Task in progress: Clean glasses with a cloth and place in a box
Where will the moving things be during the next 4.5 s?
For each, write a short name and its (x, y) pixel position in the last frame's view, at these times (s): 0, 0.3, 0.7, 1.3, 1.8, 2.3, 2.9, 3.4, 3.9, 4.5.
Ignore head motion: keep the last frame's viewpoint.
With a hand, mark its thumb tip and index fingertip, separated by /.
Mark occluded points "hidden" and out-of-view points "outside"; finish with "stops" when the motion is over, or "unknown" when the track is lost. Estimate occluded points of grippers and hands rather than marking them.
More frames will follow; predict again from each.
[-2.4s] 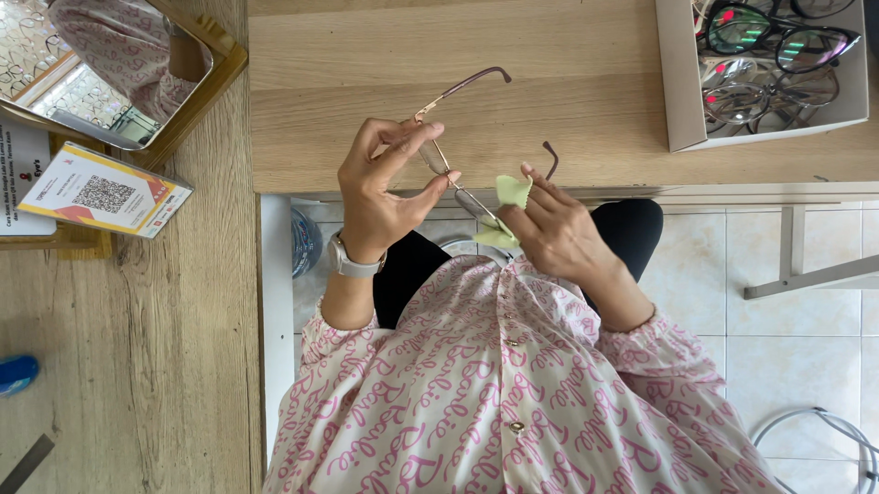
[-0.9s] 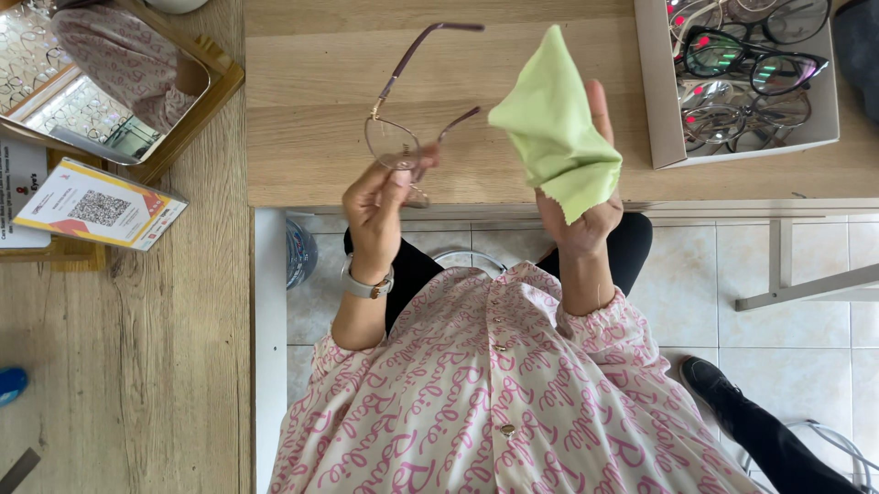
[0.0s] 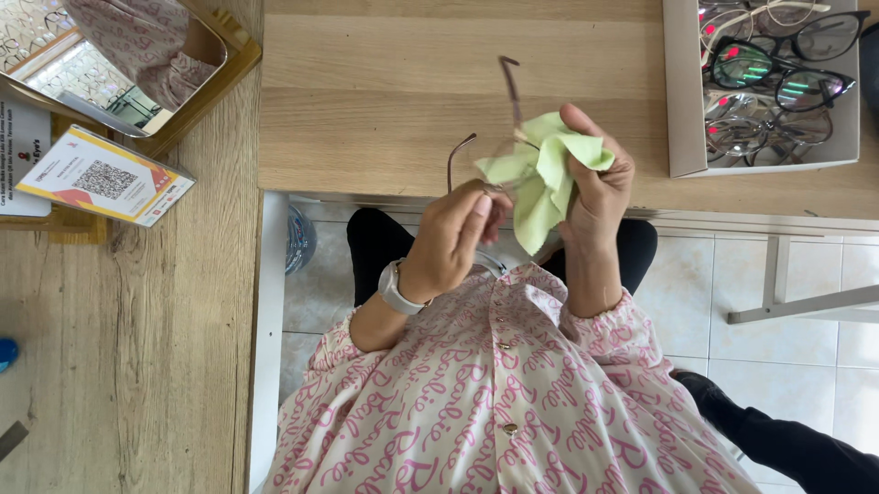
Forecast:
light green cleaning cloth: (544, 176) (505, 204) (486, 214) (535, 152) (522, 185) (620, 172) (761, 183) (847, 140) outside (554, 233)
gold glasses with dark brown temples: (500, 178) (486, 157) (465, 164) (482, 167) (476, 171) (559, 180) (783, 6) hidden hidden hidden
left hand: (482, 208)/(507, 212) (475, 190)/(516, 174) (461, 196)/(495, 167) (483, 196)/(517, 189) (484, 201)/(475, 198) (546, 186)/(535, 183) (762, 11)/outside unknown
right hand: (568, 159)/(571, 129) (466, 222)/(500, 139) (490, 196)/(503, 151) (588, 159)/(568, 121) (545, 146)/(520, 159) (639, 174)/(616, 153) (826, 220)/(846, 182) (876, 168)/outside (865, 157)/(878, 138) (551, 235)/(553, 237)

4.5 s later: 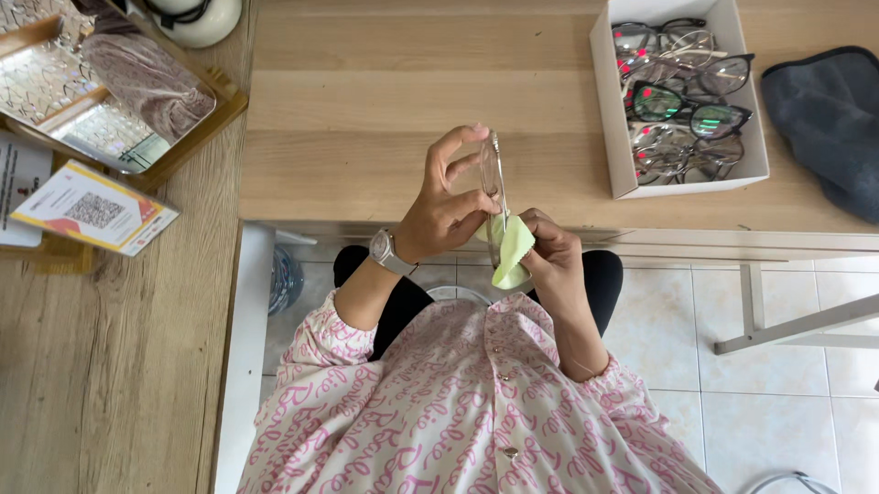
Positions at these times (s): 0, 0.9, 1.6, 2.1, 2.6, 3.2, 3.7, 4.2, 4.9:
light green cleaning cloth: (510, 248) (470, 208) (455, 181) (496, 241) (470, 161) (580, 139) (483, 193) (480, 216) (504, 194)
thin rose-gold wire glasses: (494, 199) (461, 215) (459, 173) (433, 197) (435, 199) (394, 184) (471, 199) (468, 207) (441, 190)
left hand: (501, 208)/(501, 212) (466, 221)/(411, 164) (457, 186)/(445, 176) (433, 186)/(432, 164) (448, 205)/(440, 194) (411, 197)/(401, 200) (461, 228)/(474, 211) (447, 224)/(468, 232) (432, 207)/(462, 209)
right hand: (507, 250)/(509, 253) (474, 249)/(468, 233) (466, 182)/(458, 187) (520, 250)/(513, 244) (497, 174)/(471, 174) (618, 158)/(597, 120) (478, 209)/(520, 155) (472, 230)/(513, 232) (517, 206)/(515, 160)

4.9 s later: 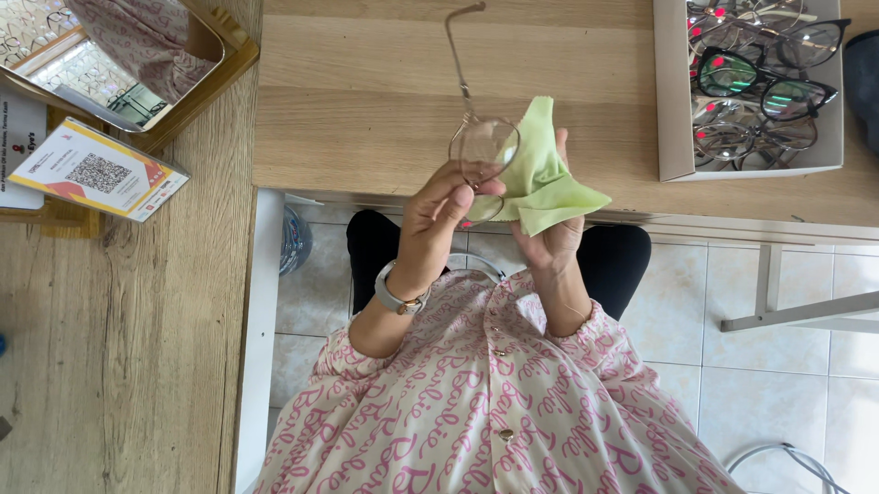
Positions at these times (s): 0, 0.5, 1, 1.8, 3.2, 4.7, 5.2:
light green cleaning cloth: (541, 176) (496, 217) (502, 215) (486, 231) (555, 173) (678, 219) (658, 208)
thin rose-gold wire glasses: (481, 176) (467, 180) (475, 184) (412, 155) (500, 178) hidden hidden
left hand: (470, 195)/(501, 198) (467, 198)/(490, 197) (480, 206)/(494, 198) (403, 196)/(423, 174) (510, 187)/(497, 191) unknown
right hand: (556, 191)/(556, 138) (500, 209)/(519, 208) (485, 215)/(523, 223) (491, 236)/(506, 241) (566, 165)/(558, 165) (686, 252)/(694, 221) (670, 237)/(670, 206)

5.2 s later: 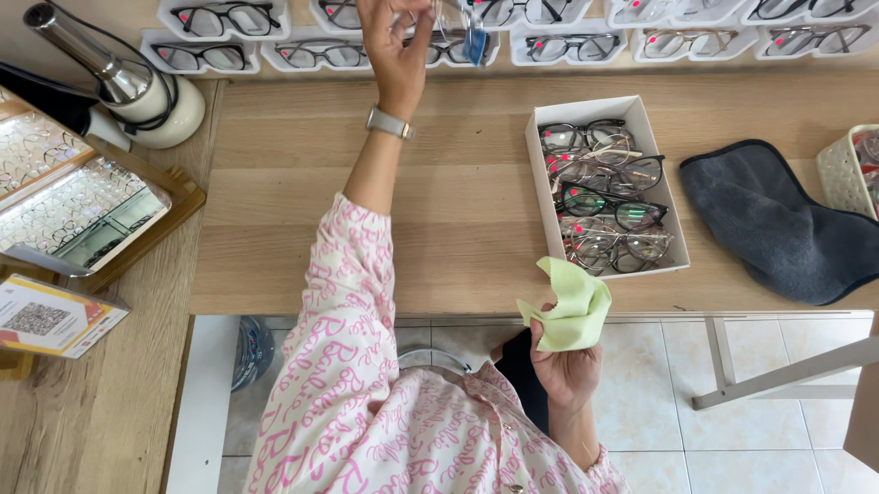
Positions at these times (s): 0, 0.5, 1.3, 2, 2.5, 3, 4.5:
light green cleaning cloth: (569, 306) (456, 242) (509, 280) (452, 261) (407, 274) (420, 310) (379, 295)
silver glasses with blue tag: (446, 25) (428, 283) (369, 286) (380, 330) (388, 296) (385, 305) (354, 300)
left hand: (438, 5)/(430, 10) (427, 290)/(421, 290) (376, 282)/(343, 264) (384, 344)/(335, 296) (408, 318)/(388, 323) (380, 321)/(307, 299) (360, 306)/(295, 303)
right hand: (584, 333)/(579, 304) (440, 271)/(438, 261) (515, 287)/(511, 272) (469, 269)/(465, 272) (383, 294)/(377, 269) (434, 345)/(430, 319) (396, 309)/(404, 328)

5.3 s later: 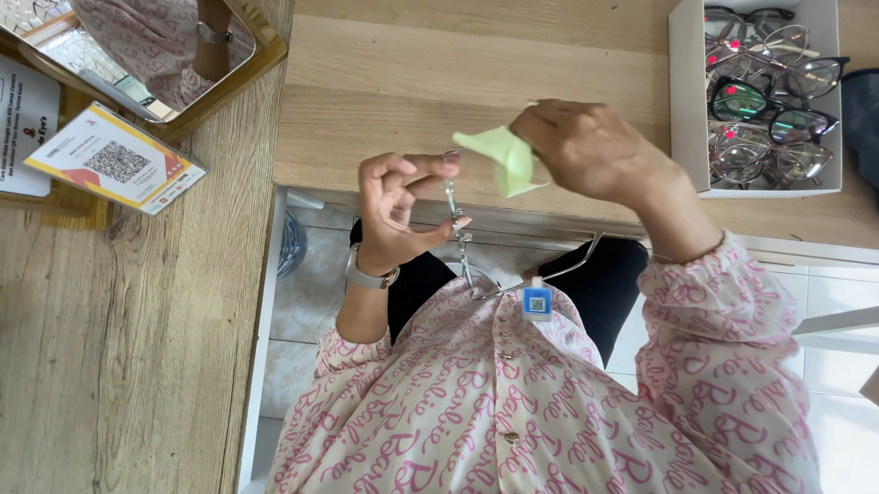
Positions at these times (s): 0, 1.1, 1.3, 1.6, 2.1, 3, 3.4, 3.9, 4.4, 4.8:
light green cleaning cloth: (503, 155) (543, 188) (561, 167) (621, 120) (596, 124) (550, 192) (553, 206) (525, 229) (544, 212) (534, 218)
silver glasses with blue tag: (460, 231) (459, 195) (460, 202) (456, 205) (481, 229) (519, 180) (515, 196) (495, 171) (497, 184) (490, 180)
left hand: (468, 237)/(412, 175) (457, 199)/(409, 212) (459, 204)/(422, 218) (461, 202)/(434, 188) (485, 223)/(475, 198) (509, 210)/(507, 216) (510, 219)/(506, 230) (487, 197)/(523, 182) (497, 214)/(521, 186) (488, 216)/(518, 191)
right hand: (532, 137)/(529, 146) (546, 184)/(518, 213) (564, 164)/(540, 187) (617, 121)/(586, 135) (596, 110)/(577, 124) (600, 166)/(578, 125) (585, 189)/(572, 145) (548, 209)/(546, 162) (497, 219)/(515, 133) (510, 203)/(503, 150)

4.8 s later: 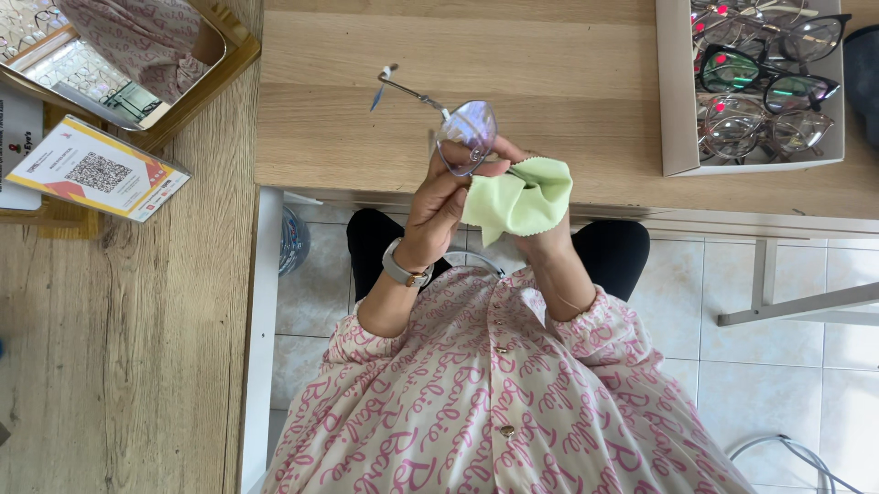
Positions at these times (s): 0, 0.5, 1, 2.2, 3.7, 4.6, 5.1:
light green cleaning cloth: (519, 199) (509, 213) (547, 179) (622, 162) (544, 208) (627, 226) (590, 164)
silver glasses with blue tag: (470, 162) (474, 156) (492, 168) (482, 181) (464, 174) outside outside
left hand: (467, 199)/(497, 172) (461, 193)/(499, 170) (485, 197)/(509, 180) (499, 199)/(477, 200) (490, 189)/(483, 190) outside unknown
right hand: (492, 184)/(484, 130) (487, 201)/(492, 143) (538, 137)/(552, 67) (635, 134)/(624, 90) (536, 197)/(505, 167) (597, 215)/(599, 178) (628, 180)/(612, 134)

